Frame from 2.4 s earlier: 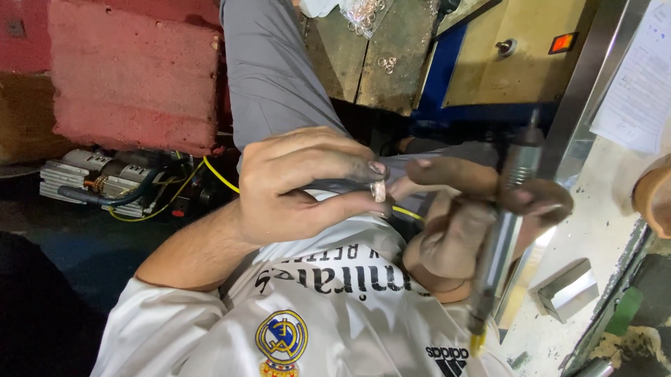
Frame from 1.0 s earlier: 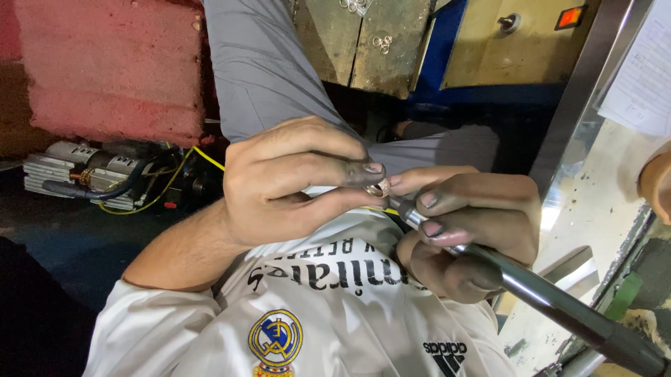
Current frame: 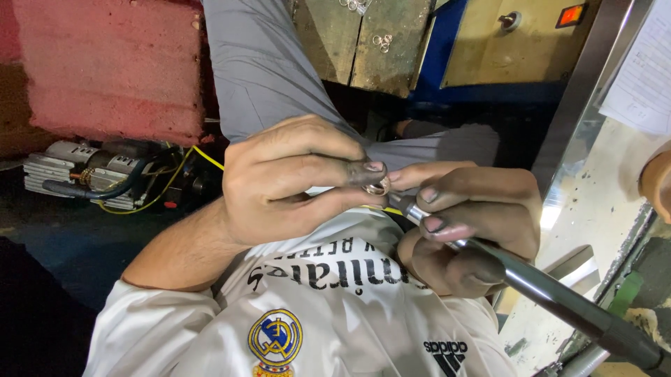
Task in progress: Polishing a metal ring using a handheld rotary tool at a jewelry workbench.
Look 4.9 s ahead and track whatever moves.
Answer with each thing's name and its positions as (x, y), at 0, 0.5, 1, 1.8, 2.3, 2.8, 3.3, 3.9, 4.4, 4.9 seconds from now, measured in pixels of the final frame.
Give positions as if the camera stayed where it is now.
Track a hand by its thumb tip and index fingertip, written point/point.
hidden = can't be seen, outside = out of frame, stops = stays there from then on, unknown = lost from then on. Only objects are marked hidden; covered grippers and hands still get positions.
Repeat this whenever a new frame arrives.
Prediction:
handheld rotary tool: (521, 278) (521, 279) (522, 281) (527, 281) (535, 240) (468, 225) (488, 222) (488, 235) (540, 282) (521, 283)
left hand: (386, 202)/(366, 180) (386, 206)/(367, 179) (386, 204)/(372, 175) (384, 202)/(374, 175) (375, 190)/(375, 178) (368, 186)/(377, 183) (375, 197)/(369, 169) (386, 210)/(378, 177) stops
right hand: (475, 257)/(434, 226) (479, 258)/(434, 225) (468, 256)/(434, 229) (485, 261)/(435, 227) (526, 225)/(514, 204) (411, 202)/(393, 187) (544, 196)/(484, 179) (505, 218)/(484, 197) (522, 303)/(461, 230) (461, 272)/(440, 225)

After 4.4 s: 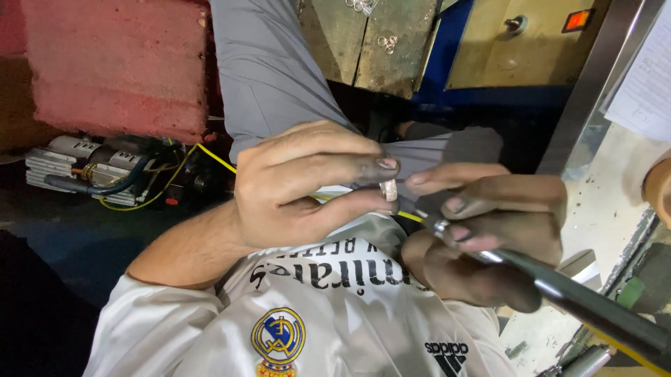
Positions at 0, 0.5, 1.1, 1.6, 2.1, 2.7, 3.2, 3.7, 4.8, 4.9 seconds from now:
handheld rotary tool: (550, 285) (529, 285) (528, 285) (529, 280) (526, 280) (531, 277) (535, 276) (535, 274) (528, 277) (527, 278)
left hand: (397, 208)/(385, 170) (395, 206)/(384, 175) (394, 204)/(384, 174) (392, 203)/(384, 175) (389, 200)/(382, 175) stops
right hand: (532, 305)/(470, 231) (469, 273)/(447, 226) (478, 270)/(439, 224) (475, 264)/(437, 225) (471, 263)/(440, 224) (487, 254)/(441, 218) (486, 248)/(442, 218) (487, 246)/(442, 218) (477, 250)/(440, 218) (475, 251)/(437, 221)

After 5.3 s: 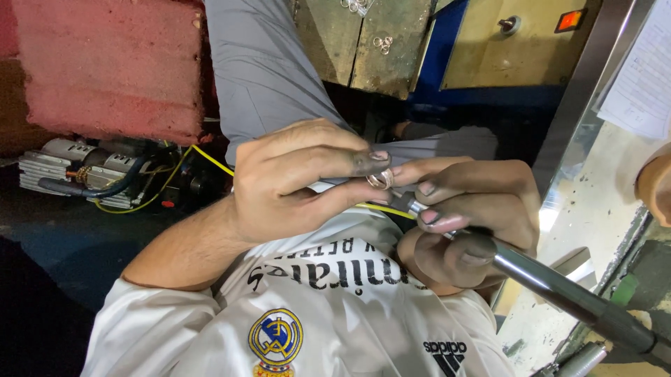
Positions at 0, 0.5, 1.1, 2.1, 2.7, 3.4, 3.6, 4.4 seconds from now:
left hand: (388, 200)/(373, 169) (386, 199)/(370, 171) (387, 199)/(368, 172) (386, 196)/(373, 170) (387, 197)/(376, 171) (379, 188)/(371, 172) (377, 187)/(369, 173) (383, 184)/(376, 174)
right hand: (466, 237)/(433, 215) (465, 244)/(430, 214) (462, 240)/(433, 213) (473, 232)/(431, 212) (477, 233)/(433, 210) (454, 219)/(431, 210) (462, 226)/(430, 209) (484, 247)/(435, 219)

